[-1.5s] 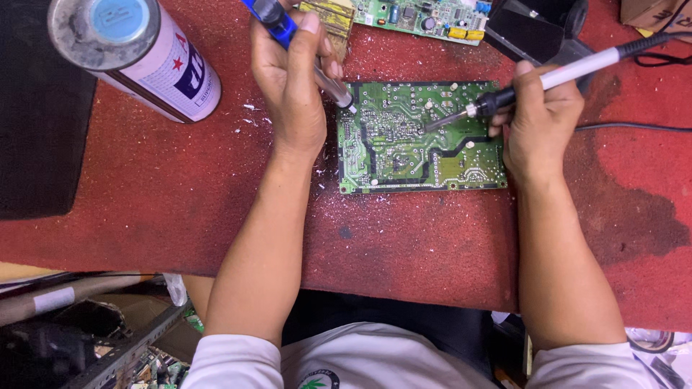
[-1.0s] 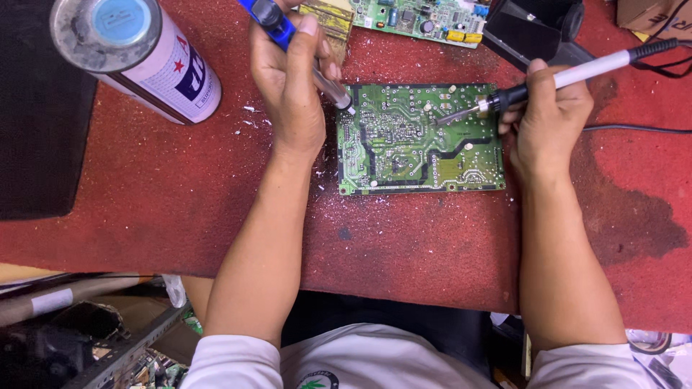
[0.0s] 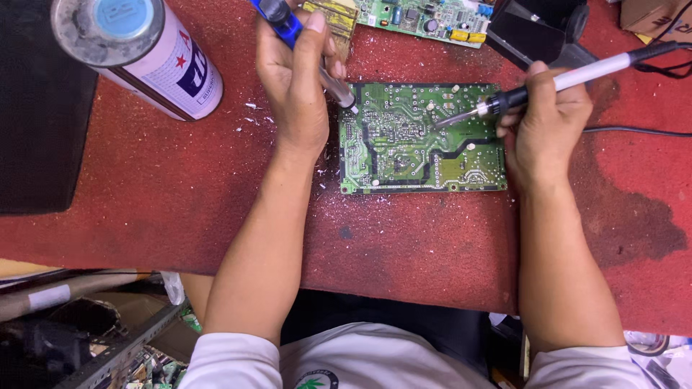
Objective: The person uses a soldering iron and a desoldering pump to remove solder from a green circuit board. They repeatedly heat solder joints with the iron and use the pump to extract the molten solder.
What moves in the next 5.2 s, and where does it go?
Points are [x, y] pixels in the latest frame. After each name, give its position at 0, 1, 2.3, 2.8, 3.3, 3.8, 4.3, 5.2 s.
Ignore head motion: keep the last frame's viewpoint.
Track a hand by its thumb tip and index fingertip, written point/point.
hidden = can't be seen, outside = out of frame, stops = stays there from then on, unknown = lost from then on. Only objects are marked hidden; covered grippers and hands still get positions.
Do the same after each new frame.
white and black soldering iron: [556, 83] [550, 83] [549, 85] [554, 85] [522, 92] [521, 95] [513, 103] [527, 98]
left hand: [315, 21]/[308, 11] [317, 20]/[310, 19] [317, 20]/[311, 25] [316, 20]/[310, 21] [323, 22]/[313, 27] stops
right hand: [536, 64]/[530, 89] [531, 65]/[523, 88] [529, 68]/[526, 90] [537, 66]/[531, 91] [498, 75]/[492, 94] [499, 78]/[499, 94] [493, 86]/[493, 102] [506, 79]/[503, 98]

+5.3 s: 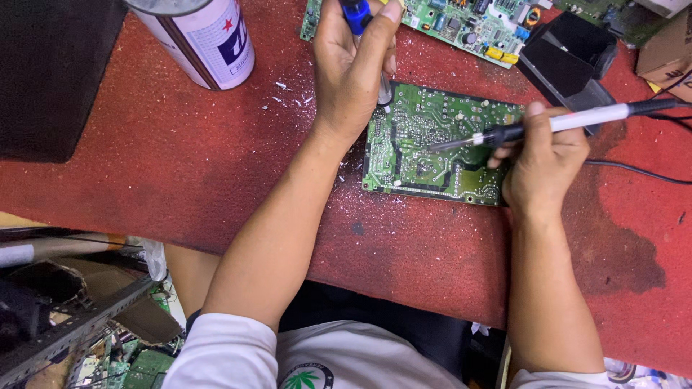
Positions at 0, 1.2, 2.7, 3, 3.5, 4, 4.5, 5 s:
white and black soldering iron: [550, 124] [564, 124] [568, 126] [550, 128] [560, 125] [528, 135] [515, 134] [517, 133]
right hand: [533, 104]/[526, 124] [546, 103]/[541, 123] [550, 105]/[542, 125] [532, 109]/[526, 125] [542, 103]/[534, 119] [506, 117]/[507, 128] [489, 120]/[492, 128] [495, 120]/[495, 124]

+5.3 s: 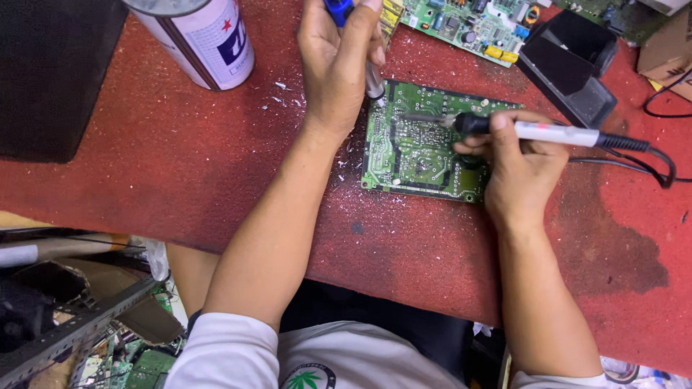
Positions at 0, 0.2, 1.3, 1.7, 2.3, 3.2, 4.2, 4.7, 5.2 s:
white and black soldering iron: [521, 130] [506, 131] [485, 161] [484, 167] [491, 163] [482, 163] stops
left hand: [373, 1]/[361, 4] [372, 1]/[361, 1] outside/[355, 4] outside/[353, 5] outside/[351, 5] outside/[357, 8] outside/[363, 10] stops
right hand: [498, 114]/[499, 117] [479, 121]/[481, 118] [451, 141]/[462, 133] [449, 148]/[460, 142] [459, 143]/[468, 139] [451, 145]/[460, 140] [447, 153]/[455, 136] [444, 156]/[455, 139] [448, 150]/[458, 136]

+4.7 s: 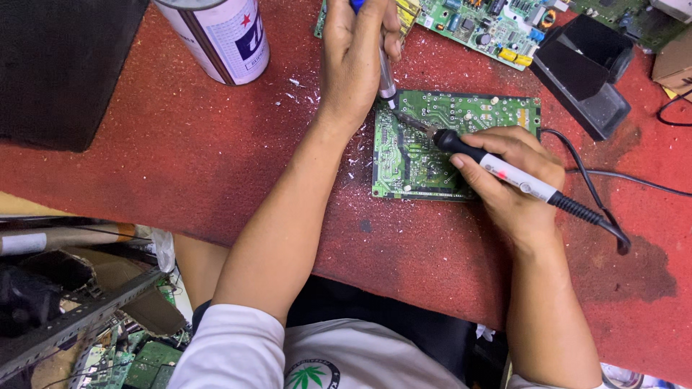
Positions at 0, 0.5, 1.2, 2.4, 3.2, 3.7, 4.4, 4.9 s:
white and black soldering iron: [491, 163] [495, 160] [498, 158] [496, 160] [504, 151] stops
right hand: [455, 156]/[467, 140] [459, 151]/[470, 137] [464, 142]/[473, 134] [462, 151]/[470, 135] [469, 143]/[478, 131] [479, 139]/[477, 125] [476, 141]/[496, 135] [475, 140]/[495, 135]

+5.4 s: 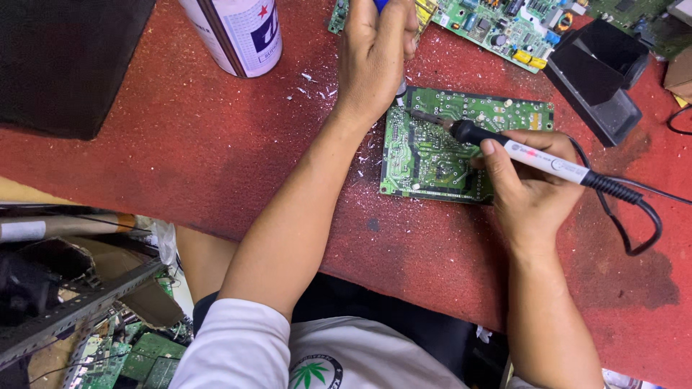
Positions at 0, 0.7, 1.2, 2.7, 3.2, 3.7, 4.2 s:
white and black soldering iron: [516, 150] [506, 154] [502, 156] [514, 153] stops

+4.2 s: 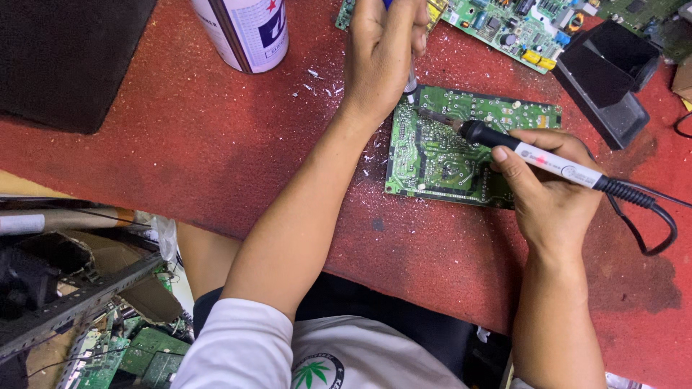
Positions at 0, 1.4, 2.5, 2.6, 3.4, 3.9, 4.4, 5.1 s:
white and black soldering iron: [528, 152] [566, 145] [591, 137] [616, 135] [631, 140] [606, 139] [625, 134] [576, 128]
blue and silver desoldering pump: [393, 19] [398, 18] [402, 8] [402, 4] [403, 7] [407, 8] [410, 9] [380, 74]
left hand: outside/[416, 19] outside/[421, 11] outside outside outside outside outside [393, 72]/[372, 23]
right hand: [499, 146]/[518, 136] [534, 132]/[551, 131] [565, 133]/[568, 129] [591, 124]/[596, 124] [601, 134]/[604, 132] [581, 128]/[580, 133] [601, 120]/[604, 128] [556, 118]/[556, 125]

